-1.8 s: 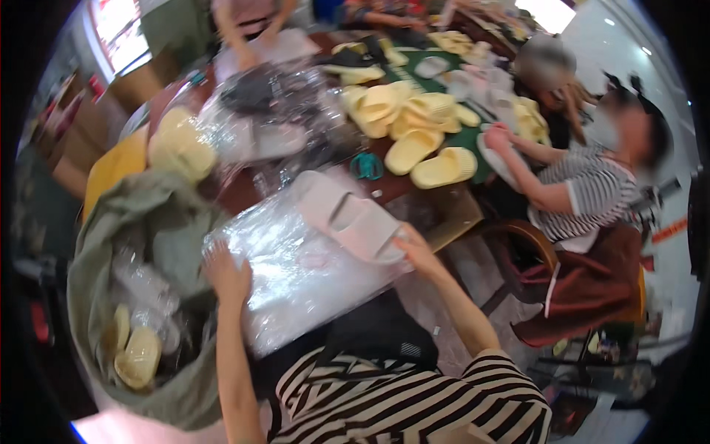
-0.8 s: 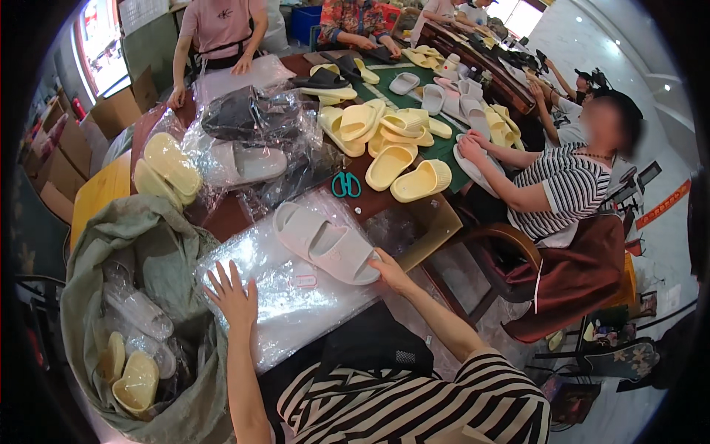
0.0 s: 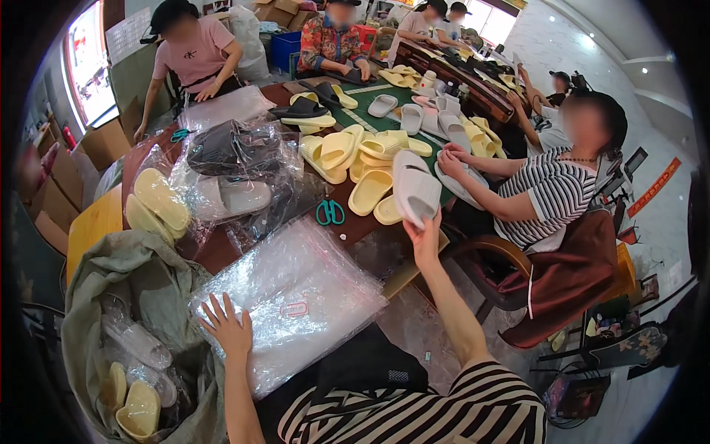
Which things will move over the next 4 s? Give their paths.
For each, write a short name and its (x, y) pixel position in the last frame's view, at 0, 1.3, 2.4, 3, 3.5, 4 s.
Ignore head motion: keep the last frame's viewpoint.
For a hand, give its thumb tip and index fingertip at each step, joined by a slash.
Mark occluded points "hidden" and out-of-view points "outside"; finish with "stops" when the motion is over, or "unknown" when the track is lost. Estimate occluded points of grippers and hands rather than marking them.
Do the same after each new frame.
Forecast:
nested pair of light grey slippers: (416, 191) (404, 170) hidden hidden hidden hidden
left hand: (243, 314)/(223, 296) (250, 311)/(229, 291) (235, 313)/(210, 296) (240, 347)/(216, 331) (232, 316)/(213, 297) (239, 315)/(219, 299)
right hand: (423, 216)/(434, 200) (409, 195)/(409, 193) (293, 265)/(287, 246) (330, 271)/(341, 250) (319, 262)/(317, 237) (266, 262)/(268, 249)

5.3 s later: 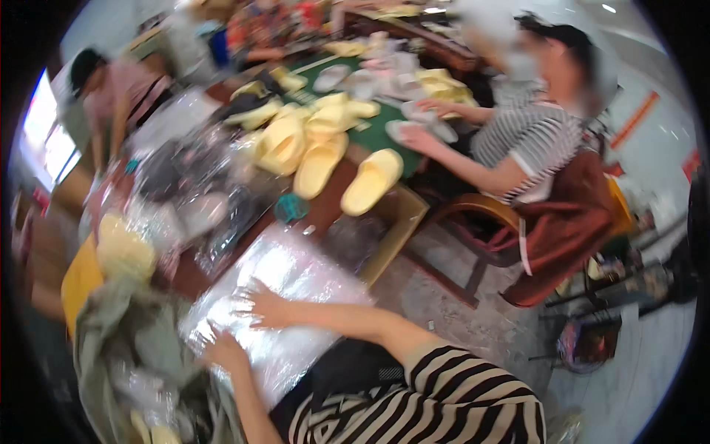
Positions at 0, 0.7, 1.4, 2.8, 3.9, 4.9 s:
grey ribbed slipper: (144, 386) (144, 386) (144, 386) (219, 304) (210, 321) (224, 305)
grey ribbed slipper: (168, 415) (168, 415) (168, 415) (249, 331) (245, 345) (259, 335)
clear plastic bag: (153, 393) (153, 393) (153, 393) (247, 307) (235, 328) (247, 315)
left hand: (224, 332)/(207, 320) (225, 331)/(202, 322) (181, 376)/(186, 379) (217, 353)/(213, 341) (239, 374)/(217, 349) (232, 331)/(208, 321)
right hand: (250, 329)/(232, 313) (257, 312)/(236, 298) (259, 310)/(239, 295) (290, 225)/(275, 233) (312, 273)/(299, 256) (290, 268)/(278, 250)

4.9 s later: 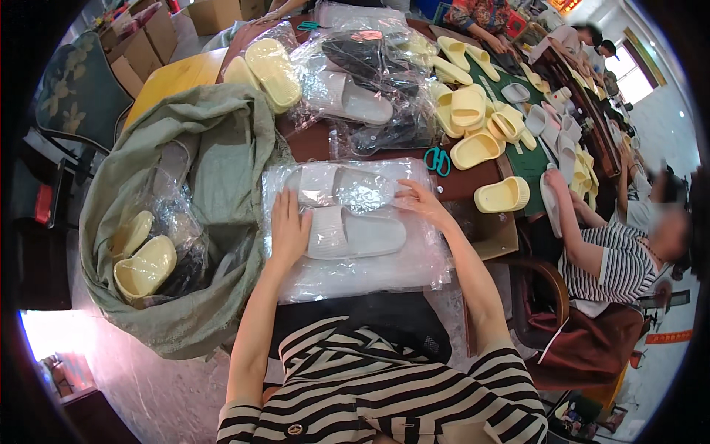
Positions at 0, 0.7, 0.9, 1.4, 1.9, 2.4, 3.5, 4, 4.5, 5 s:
grey ribbed slipper: (342, 186) (378, 191) (450, 191) (382, 134) (352, 183) stops
grey ribbed slipper: (351, 234) (388, 236) (450, 235) (386, 204) (354, 230) (360, 232) hidden (363, 233) stops
teal-handled scissors: (437, 161) (437, 161) (437, 161) (437, 161) (437, 161) (437, 161) (437, 161) (437, 161) (437, 161) (451, 166)
left hand: (308, 213)/(292, 190) (320, 222)/(304, 194) (322, 226)/(307, 198) (328, 261)/(318, 229) (309, 265)/(297, 251) (355, 214)/(338, 177) unknown
right hand: (401, 203)/(397, 181) (427, 232)/(425, 216) (486, 239)/(488, 226) (442, 205)/(444, 187) (394, 226)/(391, 209) (401, 208)/(394, 199) (388, 201)/(389, 198) (442, 186)/(442, 187) (445, 165)/(450, 162) (445, 166)/(448, 165)

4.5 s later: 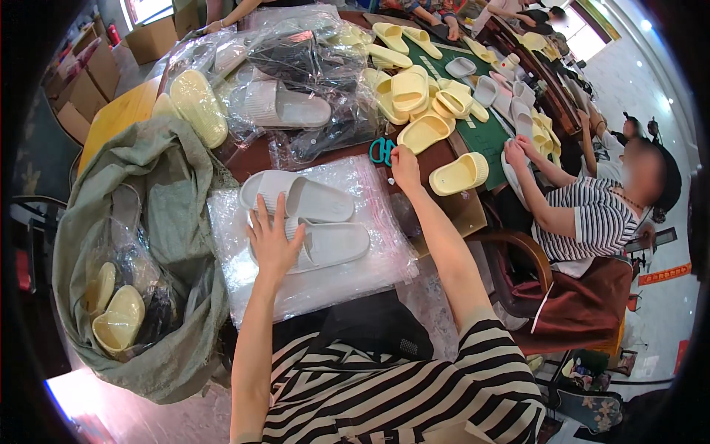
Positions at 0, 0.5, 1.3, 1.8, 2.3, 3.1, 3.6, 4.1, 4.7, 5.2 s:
grey ribbed slipper: (297, 198) (297, 198) (296, 199) (295, 201) (294, 202) (288, 204) (281, 206) (288, 198) (366, 245) (331, 251)
grey ribbed slipper: (314, 246) (314, 246) (313, 248) (312, 249) (312, 249) (312, 249) (309, 245) (306, 246) (300, 247) (297, 252)
teal-handled scissors: (382, 151) (397, 158) (333, 216) (377, 159) stops
right hand: (391, 157)/(395, 153) (391, 158)/(395, 156) (337, 225)/(335, 201) (383, 161)/(386, 155) (352, 188)/(351, 170) (410, 219)/(402, 208) (329, 192)/(321, 195) (309, 207)/(309, 209) (373, 245)/(392, 233) (320, 250)/(335, 244)

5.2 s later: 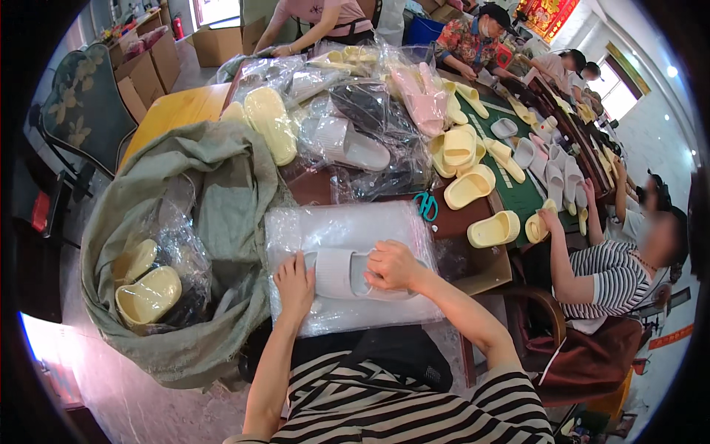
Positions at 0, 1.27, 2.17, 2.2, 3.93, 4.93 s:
grey ribbed slipper: (383, 275) (387, 281) (490, 171) stops
grey ribbed slipper: (342, 274) (336, 253) (497, 165) stops
left hand: (311, 272)/(299, 253) (298, 233)/(295, 216) (313, 267)/(302, 240) (313, 267)/(302, 240) (282, 278)/(271, 243) (162, 299)/(145, 268)
right hand: (367, 275)/(382, 272) (411, 295)/(398, 258) (488, 182)/(482, 182) (485, 182)/(479, 183) (415, 268)/(414, 256) (385, 250)/(384, 231)

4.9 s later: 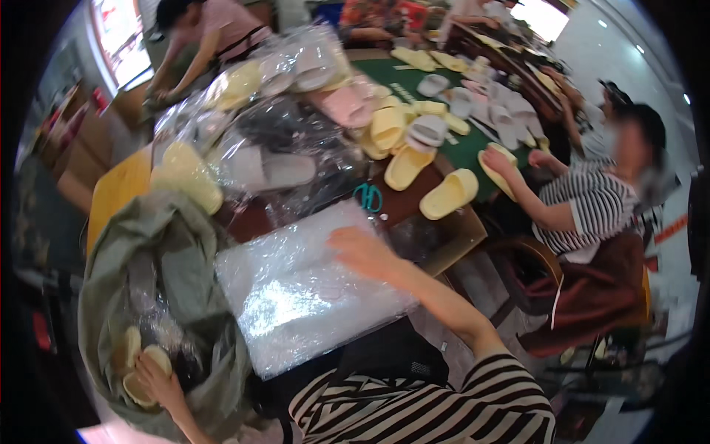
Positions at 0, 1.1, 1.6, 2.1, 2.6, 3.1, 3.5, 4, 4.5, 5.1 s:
pair of yellow slippers: (142, 366) (261, 261) (296, 275) (295, 277) (291, 280) (289, 279) (293, 274) (305, 273) (420, 221) (335, 258)
clear plastic bag: (149, 355) (283, 253) (310, 270) (304, 276) (304, 277) (303, 275) (307, 273) (308, 275) (315, 276) (315, 280)
left hand: (166, 373)/(140, 353) (306, 273)/(302, 235) (315, 308)/(300, 279) (291, 341)/(258, 319) (274, 346)/(262, 332) (260, 307)/(243, 289) (267, 286)/(244, 272) (268, 289)/(246, 273) (287, 296)/(263, 273) (286, 299)/(266, 277)
right hand: (341, 262)/(333, 244) (368, 174)/(313, 187) (373, 223)/(368, 218) (364, 256)/(350, 253) (355, 280)/(342, 261) (350, 272)/(347, 258) (335, 261)/(323, 236) (345, 262)/(336, 246) (460, 231)/(462, 220) (373, 258)/(373, 246)

